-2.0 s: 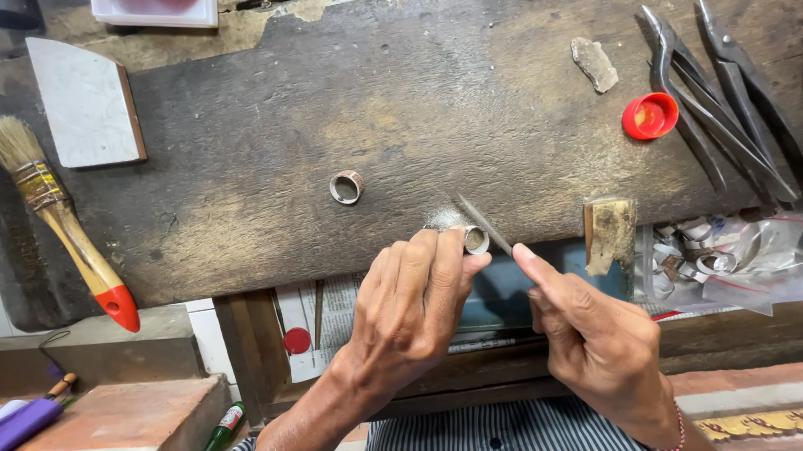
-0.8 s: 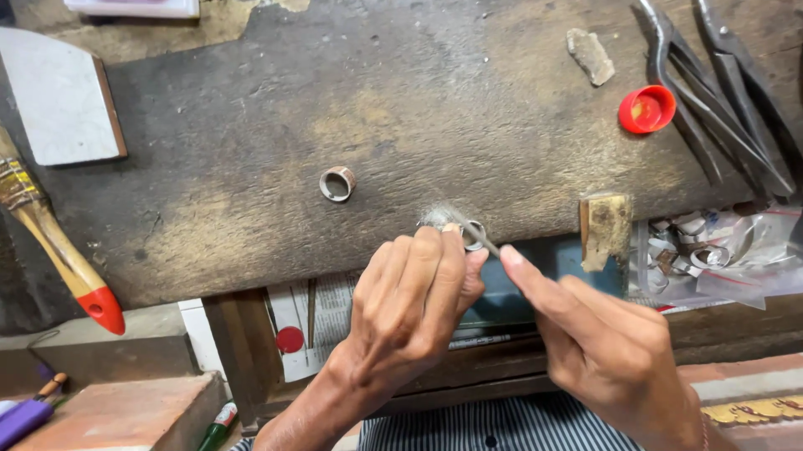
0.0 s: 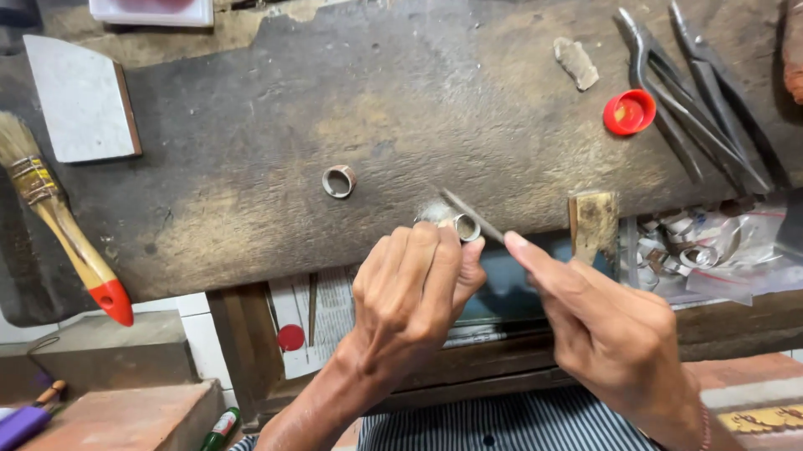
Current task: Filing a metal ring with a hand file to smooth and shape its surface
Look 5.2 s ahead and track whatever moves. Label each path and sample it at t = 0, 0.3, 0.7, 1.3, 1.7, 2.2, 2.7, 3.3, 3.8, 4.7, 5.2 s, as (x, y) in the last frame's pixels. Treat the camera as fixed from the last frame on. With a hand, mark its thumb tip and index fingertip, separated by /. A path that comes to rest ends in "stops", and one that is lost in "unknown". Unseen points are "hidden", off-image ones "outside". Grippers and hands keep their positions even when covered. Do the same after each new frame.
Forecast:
red-handled hand file: (484, 225) (476, 202) (502, 231) (463, 221) (474, 232) (476, 236) (468, 227) (453, 212) (455, 214) (453, 215) (504, 213)
left hand: (475, 244)/(456, 237) (478, 249)/(457, 238) (469, 257)/(447, 237) (470, 250)/(453, 240) (468, 253)/(452, 235) (472, 250)/(454, 237) (467, 248)/(449, 241) (468, 249)/(451, 248) (468, 250)/(450, 268) (466, 248)/(448, 266) (464, 255)/(450, 261)
right hand: (545, 282)/(519, 247) (534, 257)/(505, 216) (544, 292)/(532, 248) (510, 280)/(490, 238) (521, 290)/(504, 250) (527, 291)/(507, 254) (522, 278)/(496, 244) (507, 265)/(483, 227) (510, 267)/(484, 227) (527, 264)/(484, 225) (541, 261)/(531, 206)

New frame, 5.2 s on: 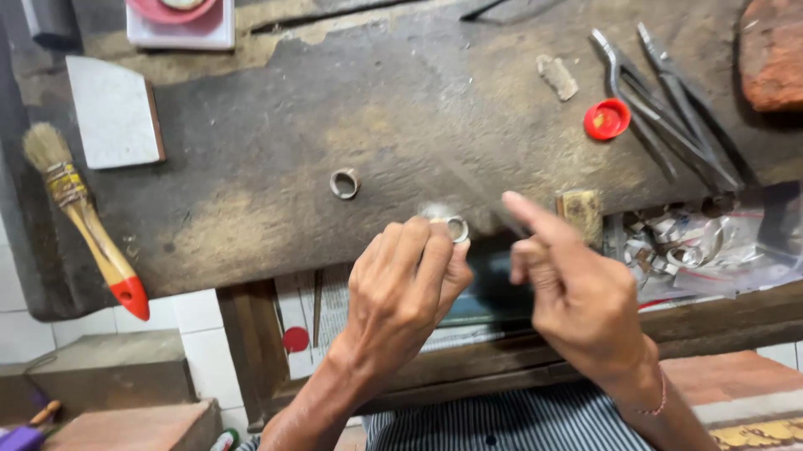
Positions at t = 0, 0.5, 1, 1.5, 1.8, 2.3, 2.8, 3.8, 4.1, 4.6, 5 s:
silver metal ring: (457, 229) (491, 261) (490, 258) (481, 256) (474, 255) (467, 260) (455, 250) (447, 253) (446, 252) (448, 239) (453, 245)
red-handled hand file: (494, 207) (516, 247) (506, 250) (527, 231) (525, 234) (521, 235) (531, 235) (527, 242) (525, 242) (519, 244) (516, 244)
left hand: (458, 243)/(446, 250) (481, 286)/(484, 249) (491, 284)/(492, 248) (481, 280)/(483, 237) (474, 280)/(474, 240) (469, 282)/(468, 240) (458, 276)/(448, 221) (454, 268)/(451, 231) (463, 275)/(441, 252) (458, 275)/(452, 243) (459, 272)/(459, 250)
right hand: (529, 249)/(519, 199) (513, 275)/(519, 263) (512, 275)/(513, 262) (531, 262)/(527, 248) (530, 264)/(526, 248) (526, 263)/(524, 247) (533, 264)/(537, 248) (533, 267)/(536, 251) (531, 268)/(535, 252) stops

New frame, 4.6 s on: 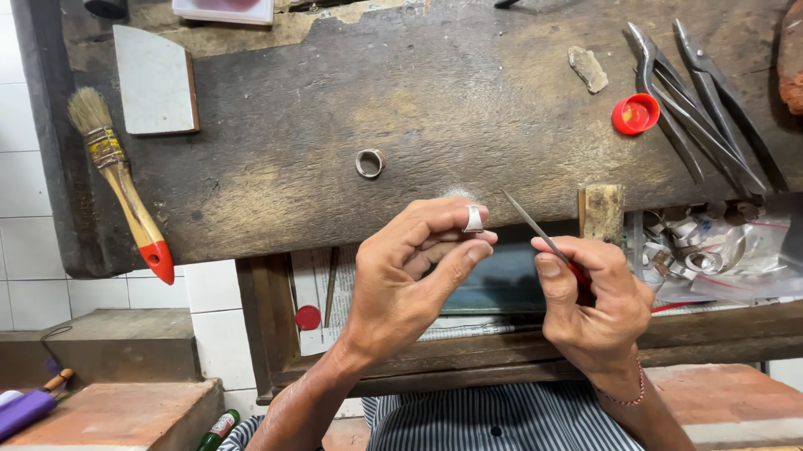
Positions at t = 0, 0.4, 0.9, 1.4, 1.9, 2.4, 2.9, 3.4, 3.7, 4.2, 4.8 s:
silver metal ring: (473, 219) (478, 224) (482, 237) (490, 238) (488, 237) (489, 218) (483, 203) stops
red-handled hand file: (541, 233) (537, 233) (541, 236) (537, 235) (539, 234) (520, 238) (540, 221) (531, 215) (534, 230) (501, 228) (499, 229)
left hand: (480, 255)/(477, 223) (482, 252)/(484, 230) (493, 258)/(482, 252) (497, 261)/(485, 249) (486, 258)/(479, 226) (480, 240)/(488, 206) (476, 208)/(478, 178) (486, 219)/(479, 187) (488, 221)/(477, 190) (486, 220)/(476, 190) (489, 213)/(479, 190)
right hand: (549, 257)/(552, 243) (546, 258)/(551, 243) (549, 258)/(551, 243) (546, 259)/(548, 244) (551, 262)/(553, 242) (547, 280)/(542, 256) (551, 273)/(561, 228) (562, 262)/(552, 225) (552, 279)/(546, 231) (534, 280)/(522, 243) (554, 274)/(520, 240)

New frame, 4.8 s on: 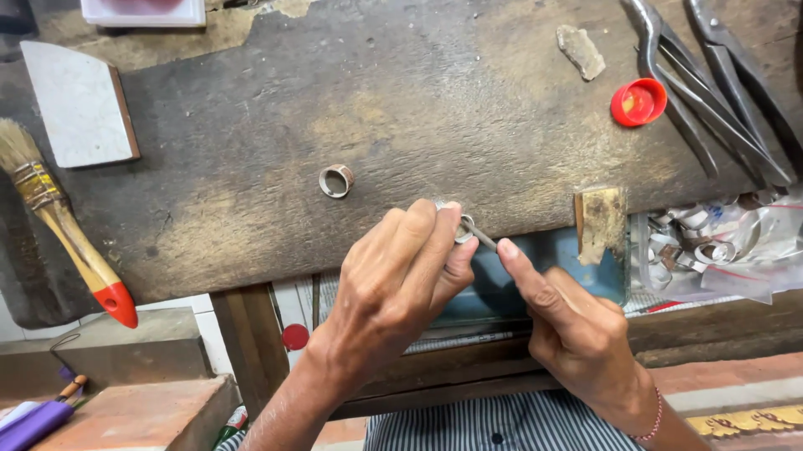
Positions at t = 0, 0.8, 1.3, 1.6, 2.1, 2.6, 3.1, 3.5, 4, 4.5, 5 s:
red-handled hand file: (486, 239) (487, 233) (476, 218) (479, 222) (507, 216) (509, 226) (479, 223) (475, 213) (474, 218) (478, 222) (465, 209)
right hand: (549, 285)/(509, 253) (531, 290)/(511, 252) (532, 274)/(500, 234) (529, 283)/(504, 240) (544, 283)/(534, 232) (551, 295)/(536, 249) (526, 281)/(503, 244) (521, 278)/(502, 237) (524, 277)/(497, 237) (530, 290)/(505, 248) (520, 266)/(494, 228)

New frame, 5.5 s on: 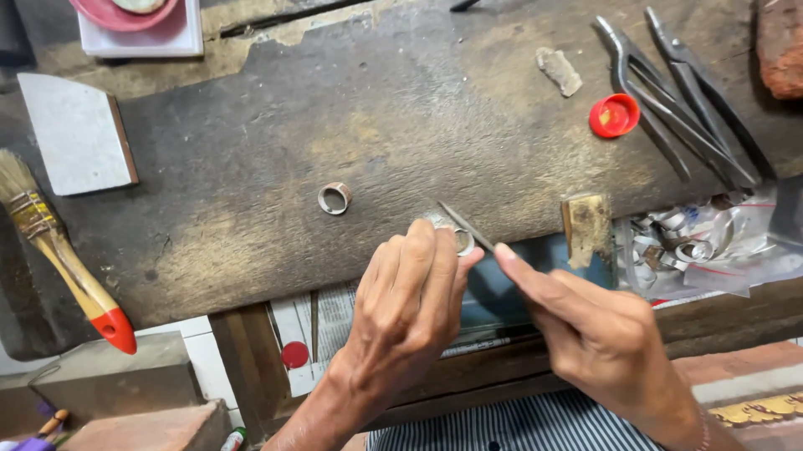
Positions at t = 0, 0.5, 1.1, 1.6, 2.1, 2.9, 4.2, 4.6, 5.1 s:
red-handled hand file: (477, 236) (480, 245) (488, 245) (476, 223) (464, 221) (484, 246) (483, 245) (479, 229) (482, 240)
right hand: (528, 297)/(504, 259) (533, 301)/(510, 264) (545, 300)/(519, 260) (528, 281)/(507, 240) (518, 275)/(495, 233) (531, 305)/(510, 268) (529, 308)/(511, 265) (534, 288)/(510, 245) (534, 295)/(512, 255)

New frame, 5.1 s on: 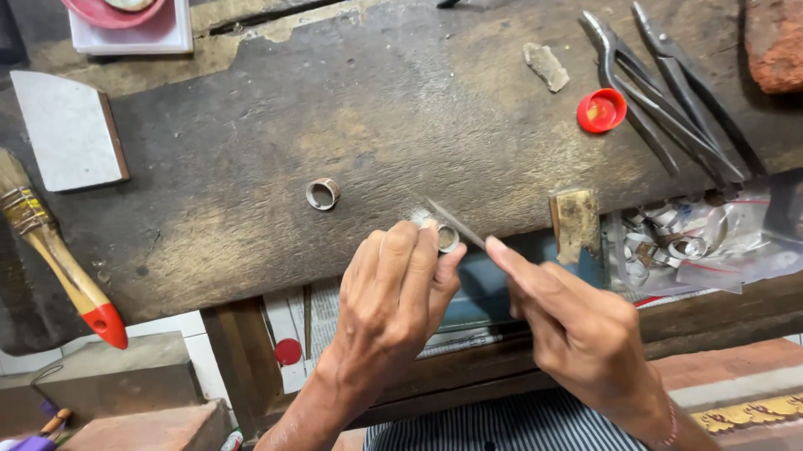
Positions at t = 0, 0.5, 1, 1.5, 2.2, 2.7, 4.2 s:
red-handled hand file: (468, 233) (470, 234) (473, 240) (472, 240) (444, 219) (466, 218) (492, 241)
left hand: (458, 253)/(434, 231) (459, 250)/(437, 231) (461, 249)/(439, 232) (459, 252)/(436, 232) (457, 251)/(439, 236) (458, 251)/(436, 232) (448, 253)/(434, 213)
right hand: (519, 288)/(496, 247) (519, 291)/(501, 249) (527, 295)/(503, 259) (527, 297)/(502, 262) (497, 275)/(475, 233) (516, 279)/(499, 233) (542, 292)/(519, 256)

